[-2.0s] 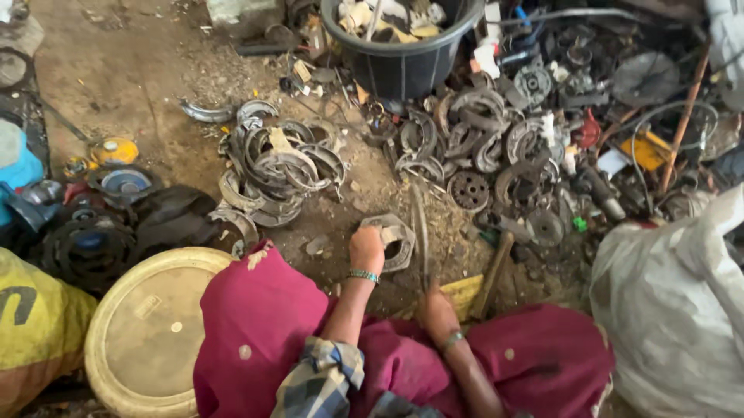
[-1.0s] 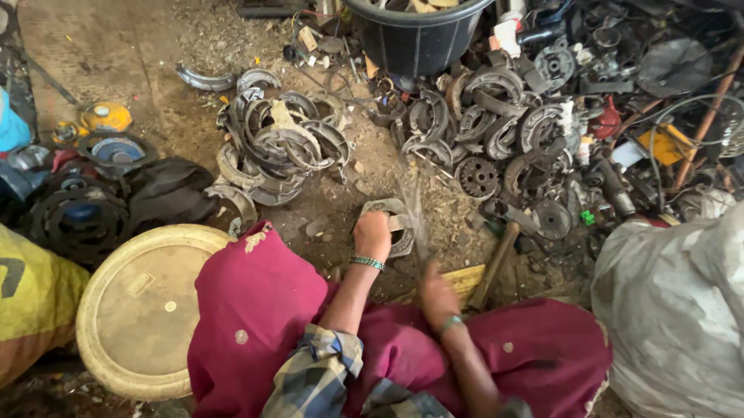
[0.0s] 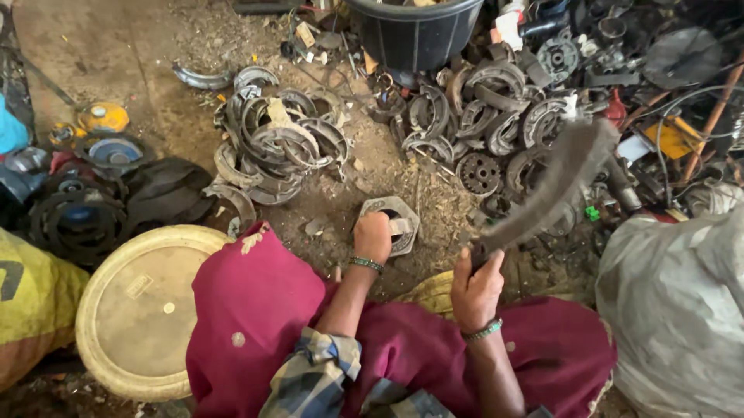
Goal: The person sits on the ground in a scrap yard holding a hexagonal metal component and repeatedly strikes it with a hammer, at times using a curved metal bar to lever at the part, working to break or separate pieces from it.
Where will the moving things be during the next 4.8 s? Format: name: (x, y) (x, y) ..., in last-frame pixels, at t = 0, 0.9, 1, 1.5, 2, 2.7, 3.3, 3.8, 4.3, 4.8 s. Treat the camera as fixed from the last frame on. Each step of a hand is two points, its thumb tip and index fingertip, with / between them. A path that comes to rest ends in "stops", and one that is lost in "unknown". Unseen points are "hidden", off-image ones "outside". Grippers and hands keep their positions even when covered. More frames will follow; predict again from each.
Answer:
curved metal machete blade: (549, 195) (429, 224) (454, 195) (436, 219) (418, 218) (427, 212) (420, 217) (416, 223) (406, 224) (413, 215)
left hand: (385, 222)/(384, 227) (386, 220)/(384, 224) (387, 219)/(385, 224) (388, 222)/(384, 223) (383, 220)/(383, 224) (385, 220)/(384, 224) (385, 219)/(384, 224) (386, 243)/(376, 226) (383, 205)/(376, 224) (382, 205)/(370, 225)
right hand: (465, 258)/(478, 258) (420, 275)/(442, 250) (433, 268)/(455, 255) (431, 270)/(441, 267) (423, 272)/(441, 254) (421, 272)/(442, 256) (418, 282)/(439, 258) (409, 271)/(423, 262) (399, 276)/(411, 269) (401, 273)/(413, 261)

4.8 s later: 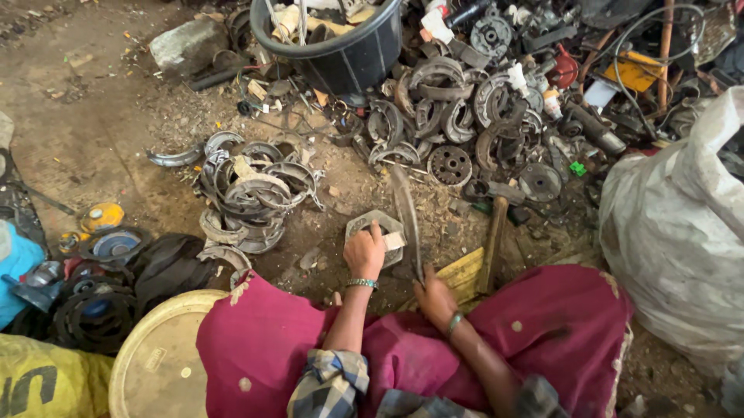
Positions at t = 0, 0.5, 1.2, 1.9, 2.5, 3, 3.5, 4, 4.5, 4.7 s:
curved metal machete blade: (409, 221) (412, 235) (431, 197) (429, 227) (432, 206) (441, 212) (410, 216) (411, 219) (427, 208) (408, 226)
left hand: (376, 220)/(371, 242) (378, 224)/(375, 246) (383, 228)/(380, 251) (376, 217)/(377, 241) (387, 251)/(390, 251) stops
right hand: (414, 280)/(422, 265) (420, 285)/(430, 271) (433, 279)/(444, 267) (424, 279)/(429, 271) (424, 274)/(434, 262) (429, 271)/(440, 264) (423, 280)/(434, 271) (424, 279)/(435, 269) (427, 272)/(438, 269) (427, 284)/(433, 263)

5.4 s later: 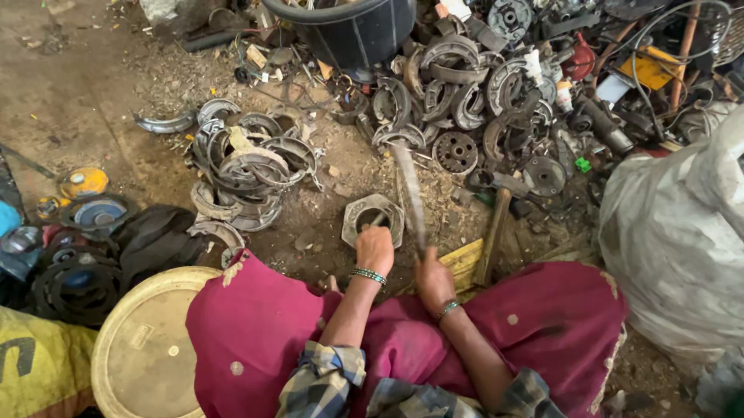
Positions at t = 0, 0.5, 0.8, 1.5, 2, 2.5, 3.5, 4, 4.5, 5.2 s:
curved metal machete blade: (412, 197) (403, 201) (408, 198) (429, 196) (402, 201) (407, 198) (412, 203) (411, 212) stops
curved brake shoe with pale lining: (378, 219) (378, 219) (378, 219) (379, 219) (379, 218) (378, 218) (376, 217) (378, 212) (370, 199) (374, 200)
left hand: (384, 236)/(383, 241) (385, 235)/(384, 241) (385, 234)/(384, 240) (386, 235)/(385, 242) (385, 233)/(385, 239) (385, 232)/(384, 238) (375, 232)/(375, 236) (386, 209)/(376, 214) (381, 206)/(367, 194) (375, 212)/(360, 190)

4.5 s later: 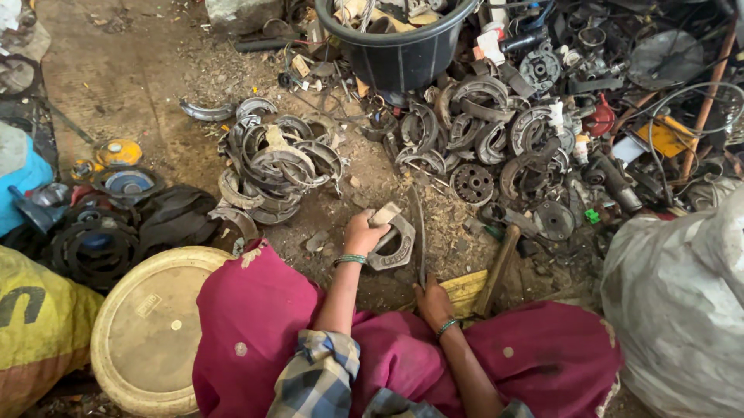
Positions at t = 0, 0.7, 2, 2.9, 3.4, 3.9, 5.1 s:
curved metal machete blade: (420, 232) (420, 233) (421, 233) (508, 198) (454, 209) (452, 218) (461, 209)
curved brake shoe with pale lining: (381, 216) (384, 217) (397, 244) (399, 249) stops
left hand: (391, 224)/(378, 211) (383, 229)/(373, 206) (384, 236)/(383, 241) (387, 242)/(386, 247) (391, 242)/(389, 247) (390, 239)/(389, 244) (389, 246)/(389, 247)
right hand: (414, 282)/(426, 279) (413, 284)/(424, 279) (427, 292)/(439, 278) (462, 288)/(478, 274) (438, 295)/(446, 287) (441, 293)/(455, 285) (449, 297)/(459, 285)

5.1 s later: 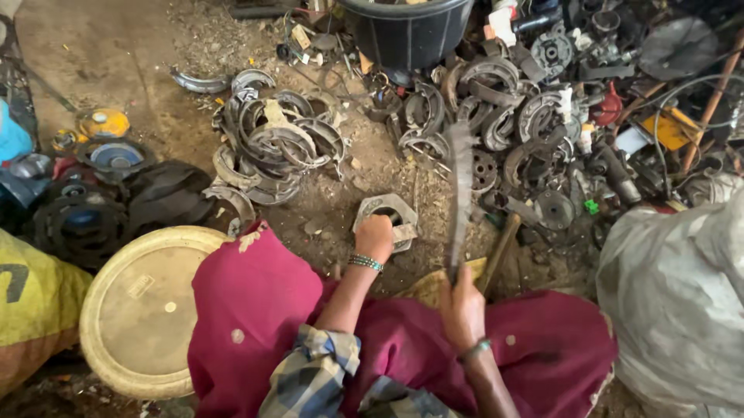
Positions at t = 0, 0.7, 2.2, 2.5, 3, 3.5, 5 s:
curved metal machete blade: (462, 195) (545, 218) (444, 211) (429, 212) (498, 215) (421, 231) (426, 213)
left hand: (385, 230)/(386, 231) (384, 232)/(384, 232) (387, 230)/(386, 231) (388, 240)/(384, 236) (388, 238)/(383, 236) (390, 239)/(386, 235) (389, 205)/(381, 227)
right hand: (445, 283)/(455, 271) (455, 279)/(472, 276) (438, 282)/(457, 265) (429, 285)/(442, 280) (447, 278)/(466, 272) (421, 284)/(433, 275) (419, 282)/(431, 270)

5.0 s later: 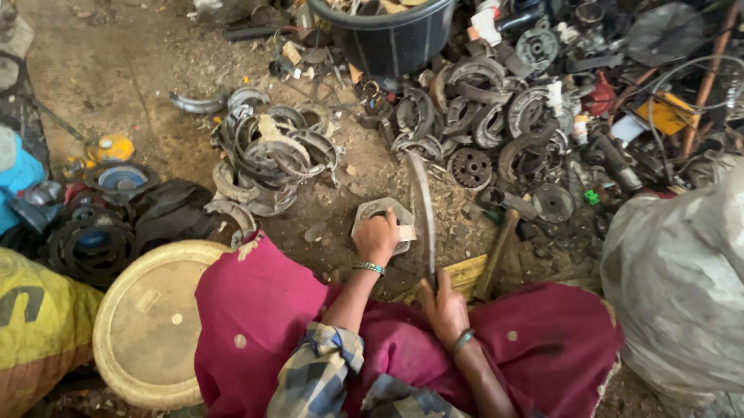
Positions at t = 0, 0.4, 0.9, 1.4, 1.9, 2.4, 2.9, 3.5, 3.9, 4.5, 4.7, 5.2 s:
curved metal machete blade: (427, 215) (423, 232) (413, 227) (407, 223) (408, 223) (424, 212) (439, 197) (408, 216) (414, 219) (429, 227) stops
right hand: (423, 284)/(435, 272) (417, 284)/(434, 268) (415, 286)/(431, 273) (412, 286)/(426, 276) (413, 286)/(427, 279) (423, 279)/(435, 278) (427, 275)/(441, 270) (412, 276)/(426, 266) (414, 278)/(425, 270) stops

